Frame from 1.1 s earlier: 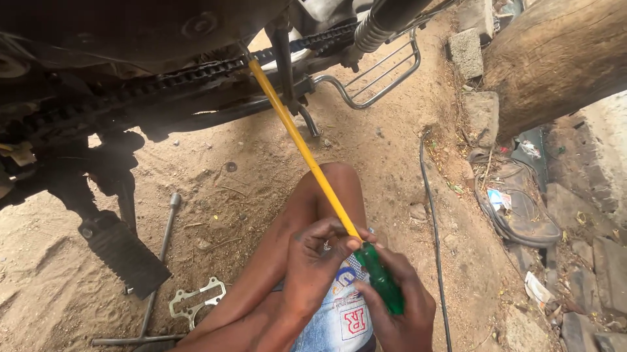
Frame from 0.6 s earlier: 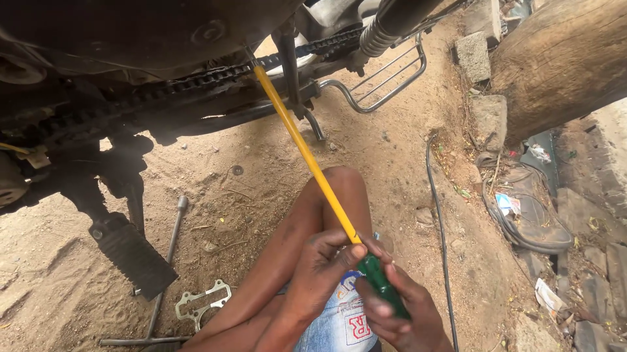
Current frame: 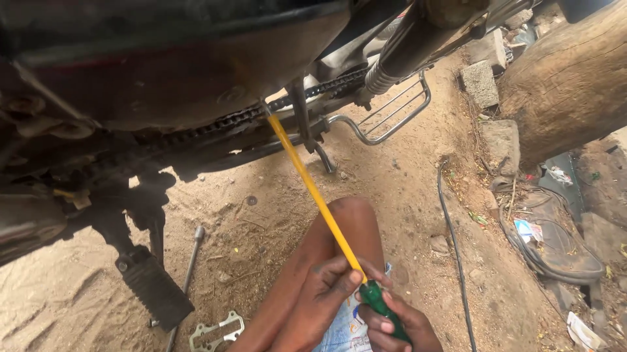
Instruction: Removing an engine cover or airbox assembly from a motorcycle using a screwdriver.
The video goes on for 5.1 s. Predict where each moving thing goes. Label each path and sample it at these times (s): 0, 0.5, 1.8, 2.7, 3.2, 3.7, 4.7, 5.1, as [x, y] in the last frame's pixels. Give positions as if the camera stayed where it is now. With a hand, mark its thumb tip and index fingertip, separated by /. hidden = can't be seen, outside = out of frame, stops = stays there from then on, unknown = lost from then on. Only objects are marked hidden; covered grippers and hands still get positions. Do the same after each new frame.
long yellow screwdriver with green handle: [331, 221] [329, 228] [329, 220] [324, 218] [322, 215] [321, 215] [320, 212] [326, 218]
left hand: [361, 274]/[375, 278] [354, 269]/[363, 268] [360, 269]/[367, 263] [351, 260]/[356, 254] [355, 257]/[362, 263] [351, 258]/[367, 259] [349, 259]/[357, 261] [347, 259]/[357, 265]
right hand: [388, 297]/[365, 300] [372, 313]/[375, 285] [375, 321]/[371, 284] [375, 310]/[367, 285] [364, 313]/[375, 282] [381, 285]/[364, 291] [376, 305]/[360, 289] [383, 289]/[372, 315]

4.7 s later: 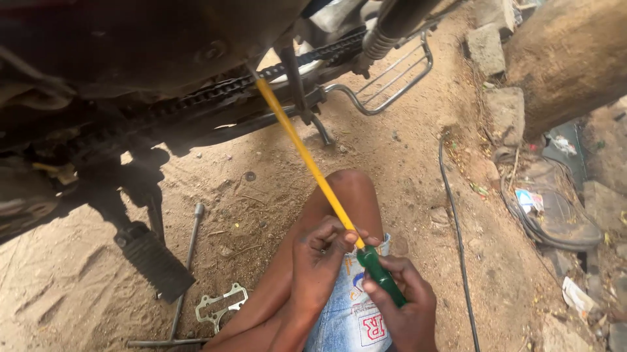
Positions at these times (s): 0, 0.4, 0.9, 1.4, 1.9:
long yellow screwdriver with green handle: [324, 187] [331, 193] [331, 197] [321, 193] [329, 200]
right hand: [383, 280]/[367, 263] [390, 263]/[379, 289] [383, 291]/[379, 258] [367, 282]/[378, 249] [391, 269]/[354, 258]

